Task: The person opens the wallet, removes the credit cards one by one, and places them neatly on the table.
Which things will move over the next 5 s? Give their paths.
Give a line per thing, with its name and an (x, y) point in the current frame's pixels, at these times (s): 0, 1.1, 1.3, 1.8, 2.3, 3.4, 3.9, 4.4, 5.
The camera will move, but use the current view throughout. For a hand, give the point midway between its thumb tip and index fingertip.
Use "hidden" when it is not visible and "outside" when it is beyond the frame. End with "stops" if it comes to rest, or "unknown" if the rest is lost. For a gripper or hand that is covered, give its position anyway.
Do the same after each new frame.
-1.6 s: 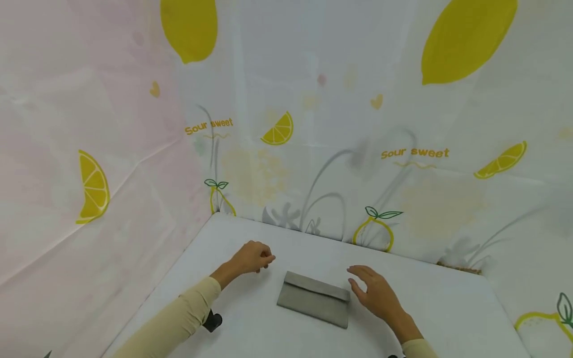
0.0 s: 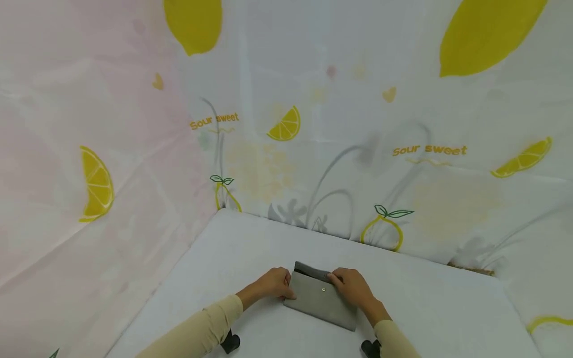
gray wallet: (321, 296) (315, 308) (315, 308) (317, 312) (317, 313) (316, 318) stops
left hand: (287, 295) (275, 331) (282, 327) (294, 293) (292, 289) (286, 302) stops
right hand: (326, 283) (330, 274) (329, 273) (328, 272) (328, 272) (301, 309) (301, 314) (299, 314) (297, 318)

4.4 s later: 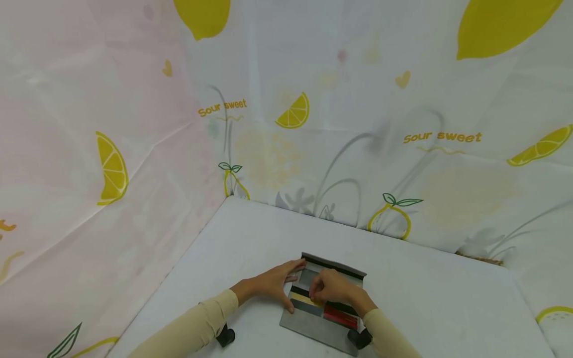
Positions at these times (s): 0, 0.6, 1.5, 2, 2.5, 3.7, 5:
gold credit card: (306, 300) (305, 300) (306, 300) (306, 300) (307, 300) (308, 292) (381, 282)
right hand: (306, 300) (304, 303) (304, 302) (306, 301) (304, 301) (310, 285) (382, 277)

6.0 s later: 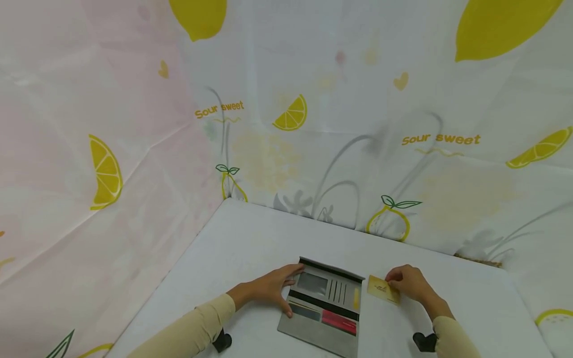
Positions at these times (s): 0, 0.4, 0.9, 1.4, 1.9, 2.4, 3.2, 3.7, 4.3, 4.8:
right hand: (384, 284) (384, 283) (362, 282) (311, 301) (296, 306) (295, 306) (298, 306) (299, 307) (303, 295) (307, 297)

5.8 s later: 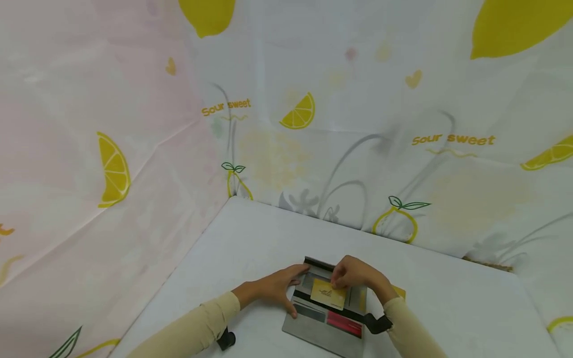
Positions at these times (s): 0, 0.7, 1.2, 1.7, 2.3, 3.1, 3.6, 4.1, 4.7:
gold credit card: (329, 293) (371, 308) (391, 314) (390, 313) stops
right hand: (328, 287) (373, 301) (394, 309) (390, 306) (389, 302) (382, 301) (382, 309) stops

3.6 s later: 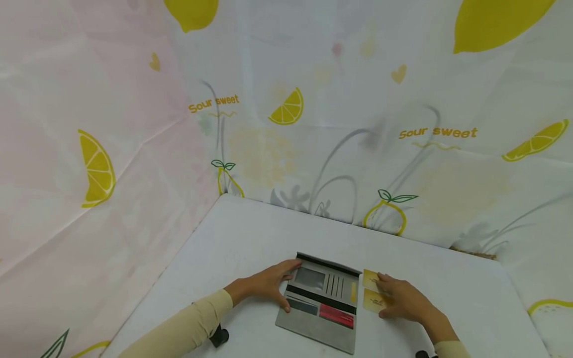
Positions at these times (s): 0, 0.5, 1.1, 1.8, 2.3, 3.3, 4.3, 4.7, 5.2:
right hand: (372, 301) (373, 299) (373, 298) (352, 281) (297, 299) (292, 303) (292, 308) (293, 303) (298, 294)

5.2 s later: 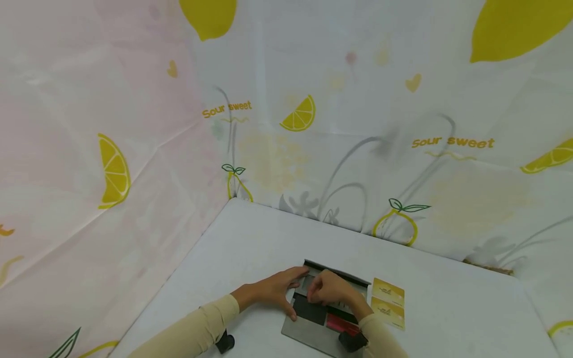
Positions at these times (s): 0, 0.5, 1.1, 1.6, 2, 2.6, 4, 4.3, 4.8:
black credit card: (310, 310) (311, 306) (334, 308) (368, 323) (386, 333) (391, 340) (384, 338) stops
right hand: (305, 302) (306, 295) (329, 297) (363, 312) (380, 322) (384, 329) (357, 311) (339, 315) (334, 319)

